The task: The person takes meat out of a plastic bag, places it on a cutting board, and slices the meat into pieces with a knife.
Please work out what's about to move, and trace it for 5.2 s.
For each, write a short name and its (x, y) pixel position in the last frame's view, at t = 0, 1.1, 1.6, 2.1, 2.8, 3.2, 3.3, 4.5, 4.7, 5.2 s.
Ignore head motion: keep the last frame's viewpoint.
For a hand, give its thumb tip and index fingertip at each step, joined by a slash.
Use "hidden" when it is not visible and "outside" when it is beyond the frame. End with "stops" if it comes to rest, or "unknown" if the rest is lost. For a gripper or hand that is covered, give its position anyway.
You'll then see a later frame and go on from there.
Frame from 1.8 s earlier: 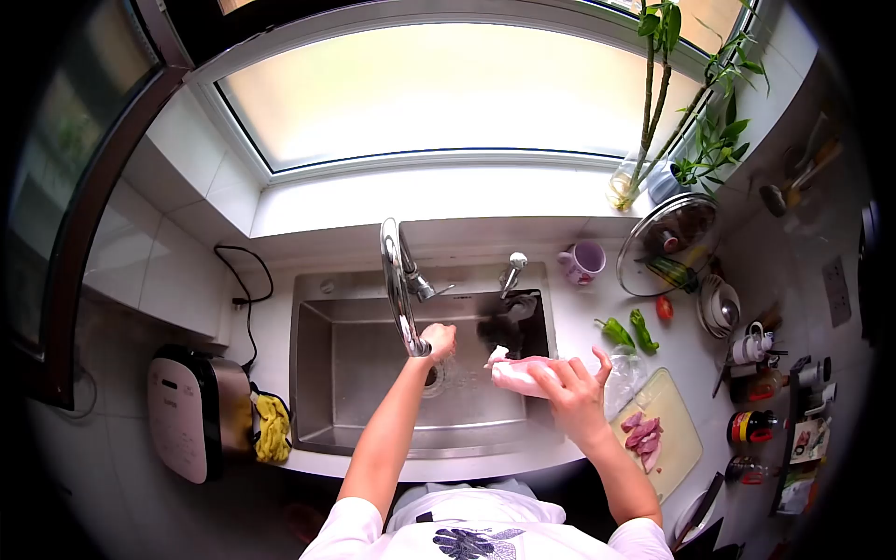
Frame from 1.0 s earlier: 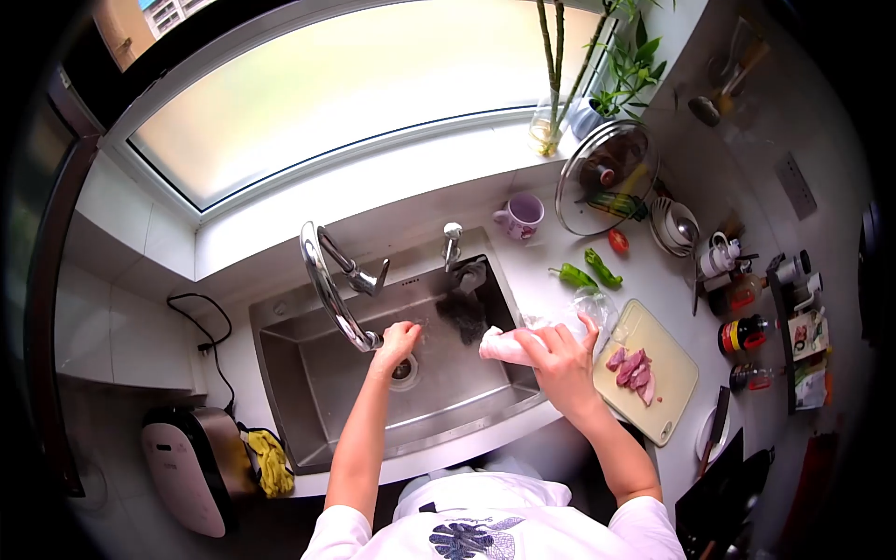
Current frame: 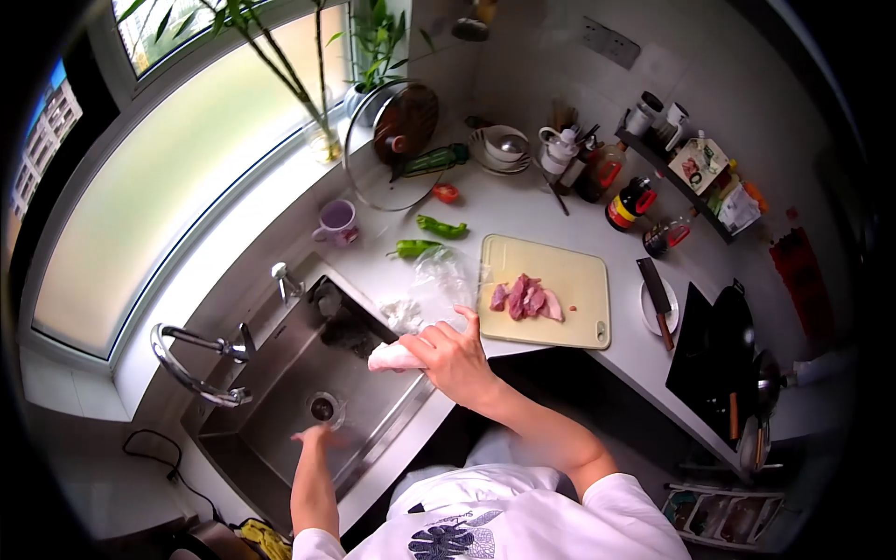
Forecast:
large slab of raw pork: (410, 351) (529, 269) (544, 269) (544, 269) (544, 269) (544, 269) (544, 269) (570, 249) (572, 249) (566, 222)
cleaver with wooden handle: (654, 288) (654, 288) (654, 288) (654, 288) (654, 284) (645, 291) (646, 289) (599, 292) (596, 296) (590, 289)
clear plastic bag: (447, 277) (442, 282) (389, 291) (365, 268) (380, 253) stops
curved green pepper: (441, 227) (441, 227) (441, 227) (422, 216) (433, 220) stops
straight green pepper: (416, 248) (416, 248) (419, 248) (404, 229) (412, 228) stops
left hand: (342, 417)/(325, 406) (422, 290)/(415, 283) (346, 282)/(343, 273) (331, 259)/(330, 257) (450, 271)/(445, 254) (523, 298)/(520, 299) (517, 306)/(513, 307) (547, 274)/(537, 246) (547, 281)/(534, 259) (514, 248)/(510, 243)
right hand: (425, 349)/(412, 343) (552, 276)/(553, 260) (441, 259)/(443, 240) (422, 242)/(422, 221) (652, 309)/(660, 298) (658, 320)/(667, 302) (661, 318)/(669, 301) (632, 305)/(634, 306) (628, 310)/(631, 312) (621, 301)/(625, 305)

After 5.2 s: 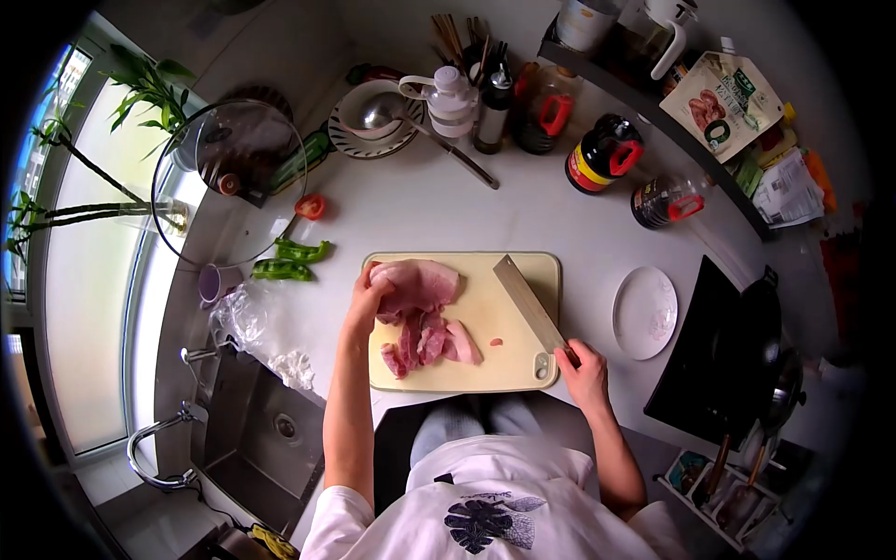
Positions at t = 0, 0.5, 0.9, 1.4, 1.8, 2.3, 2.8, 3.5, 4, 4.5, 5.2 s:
large slab of raw pork: (416, 283) (391, 302) stops
small fatty piece of pork: (462, 342) (462, 342) (462, 342) (458, 346) (457, 342) (482, 327) (476, 326) (474, 318) (476, 319) (485, 327) (484, 330)
cleaver with wooden handle: (531, 304) (546, 281) (510, 260) (519, 286) (509, 317) (518, 299) (514, 305) (517, 300) (511, 302) (505, 309) (495, 321)
cream cutting board: (463, 322) (462, 321) (444, 324) stops
left hand: (392, 281)/(392, 268) (366, 325)/(359, 315) (360, 346)/(349, 339) (450, 358)/(455, 334) (453, 343)/(451, 334) (467, 320)/(479, 313) (465, 326)/(470, 315) (454, 348)/(464, 333) (483, 330)/(471, 310) (480, 341)/(481, 321) (489, 336)/(487, 322)
right hand: (559, 350)/(568, 352) (558, 325)/(557, 313) (537, 304)/(533, 288) (548, 336)/(552, 340) (549, 349)/(558, 349) (556, 337)/(566, 337) (553, 343)/(562, 338) (555, 338)/(564, 336) (552, 336)/(557, 332) (553, 338)/(555, 331) (542, 356)/(544, 347)

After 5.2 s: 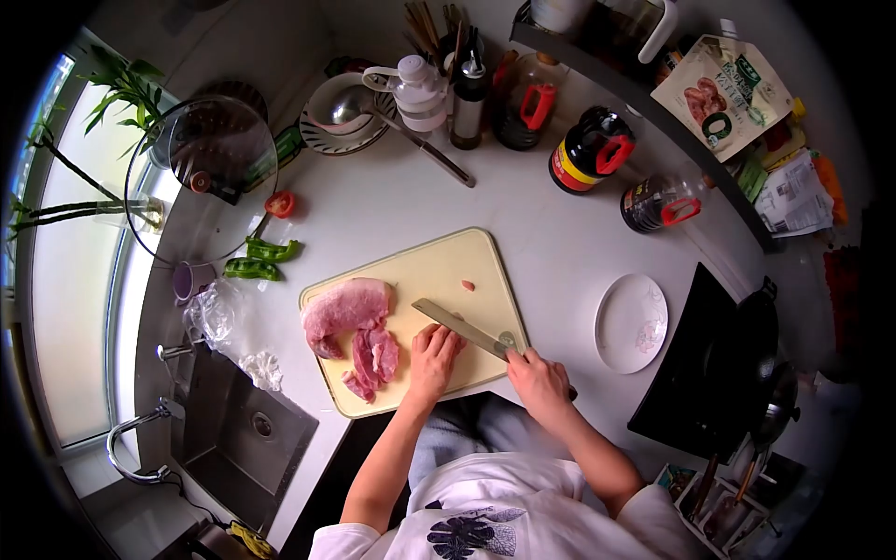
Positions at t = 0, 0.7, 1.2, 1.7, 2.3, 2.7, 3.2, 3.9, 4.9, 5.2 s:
cleaver with wooden handle: (463, 329) (484, 344) (479, 333) (477, 345) (467, 332) (475, 316) (479, 339) (481, 329) (454, 327) (490, 324)
right hand: (514, 368)/(517, 359) (533, 380)/(538, 374) (528, 368)/(535, 365) (524, 383)/(530, 378) (515, 365)/(522, 362) (519, 352)/(527, 352) (528, 368)/(534, 365) (525, 361)/(533, 359) (504, 360)/(512, 357) (533, 359)/(541, 359)

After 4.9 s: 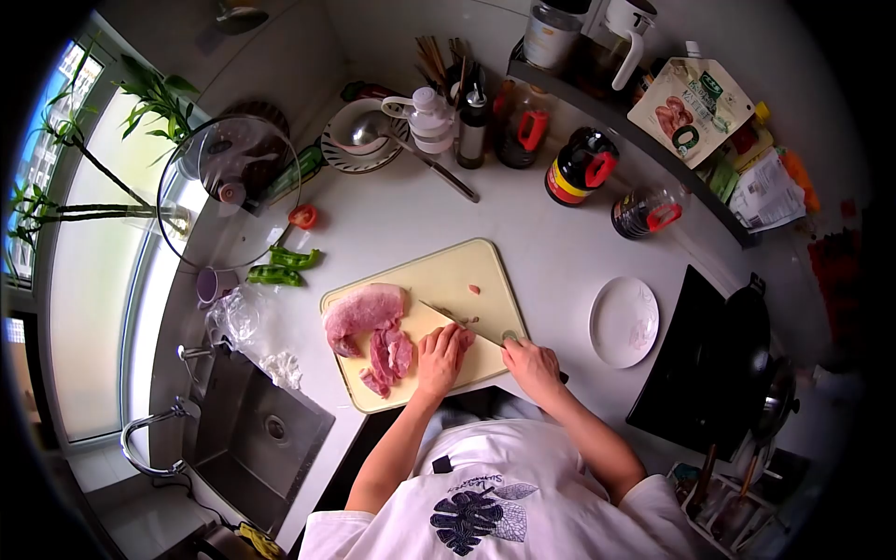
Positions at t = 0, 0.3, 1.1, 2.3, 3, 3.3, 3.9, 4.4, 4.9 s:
small fatty piece of pork: (465, 337) (464, 334) (463, 336) (459, 325) stops
cleaver with wooden handle: (462, 325) (494, 321) (485, 337) (477, 318) (468, 323) (463, 319) (469, 329) (467, 327) (476, 323)
right hand: (507, 354)/(515, 351) (533, 351)/(540, 351) (524, 364)/(530, 360) (520, 348)/(527, 347) (515, 348)/(518, 347) (512, 345)/(516, 344) (518, 354)/(522, 352) (516, 352)/(519, 349) (522, 349)/(530, 348)

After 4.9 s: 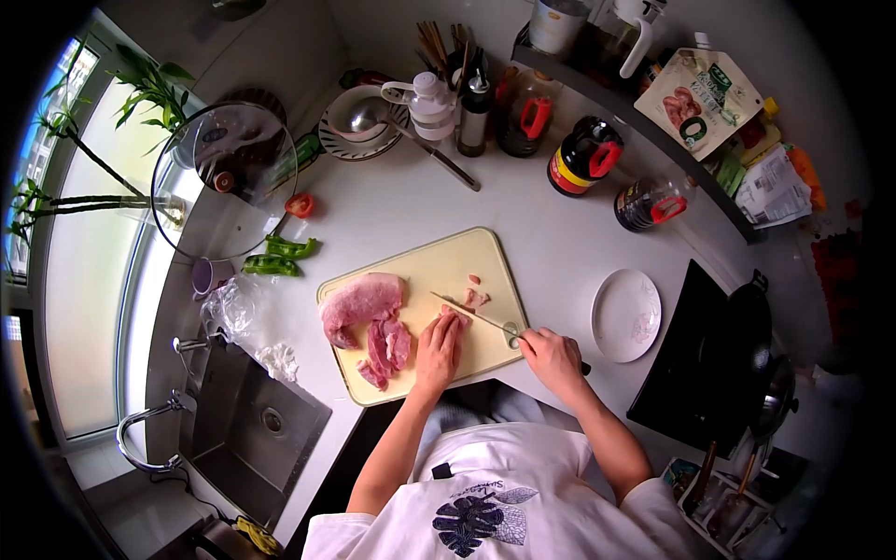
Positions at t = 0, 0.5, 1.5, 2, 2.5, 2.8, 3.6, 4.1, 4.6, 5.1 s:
cleaver with wooden handle: (476, 315) (456, 316) (476, 329) (478, 327) (483, 307) (473, 297) (475, 314) (461, 306) (451, 292) (473, 317)
left hand: (457, 337)/(456, 318) (457, 339)/(453, 318) (455, 338)/(452, 319) (456, 338)/(453, 320) (447, 341)/(432, 325) (461, 327)/(442, 312) (460, 332)/(465, 312) stops
right hand: (523, 342)/(531, 341) (505, 341)/(511, 341) (523, 353)/(530, 351) (520, 353)/(527, 351) (524, 332)/(532, 333) (515, 323)/(525, 324) (520, 344)/(528, 345) (510, 339)/(516, 339) (495, 322)/(504, 322) (518, 347)/(525, 346)

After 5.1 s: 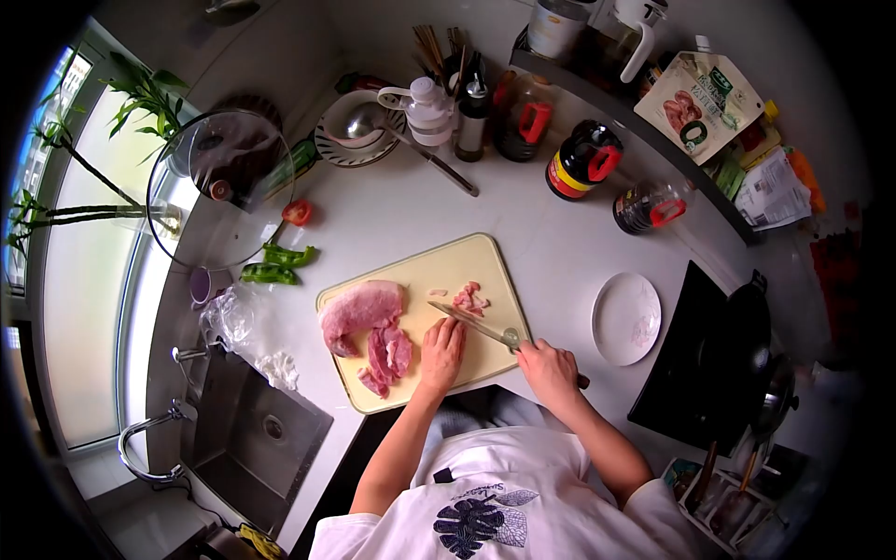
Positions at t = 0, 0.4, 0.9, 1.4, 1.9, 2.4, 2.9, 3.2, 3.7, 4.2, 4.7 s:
cleaver with wooden handle: (473, 323) (479, 326) (475, 320) (477, 318) (457, 318) (464, 315) (482, 331) (461, 321) (450, 316) (467, 318) (476, 329)
right hand: (519, 353)/(526, 352) (521, 354)/(529, 354) (517, 349)/(524, 350) (520, 347)/(531, 348) (500, 348)/(509, 347) (507, 340)/(517, 340) (525, 355)/(536, 355) (507, 347)/(516, 347) (495, 339)/(503, 340) (511, 344)/(520, 344) (520, 355)/(529, 353)

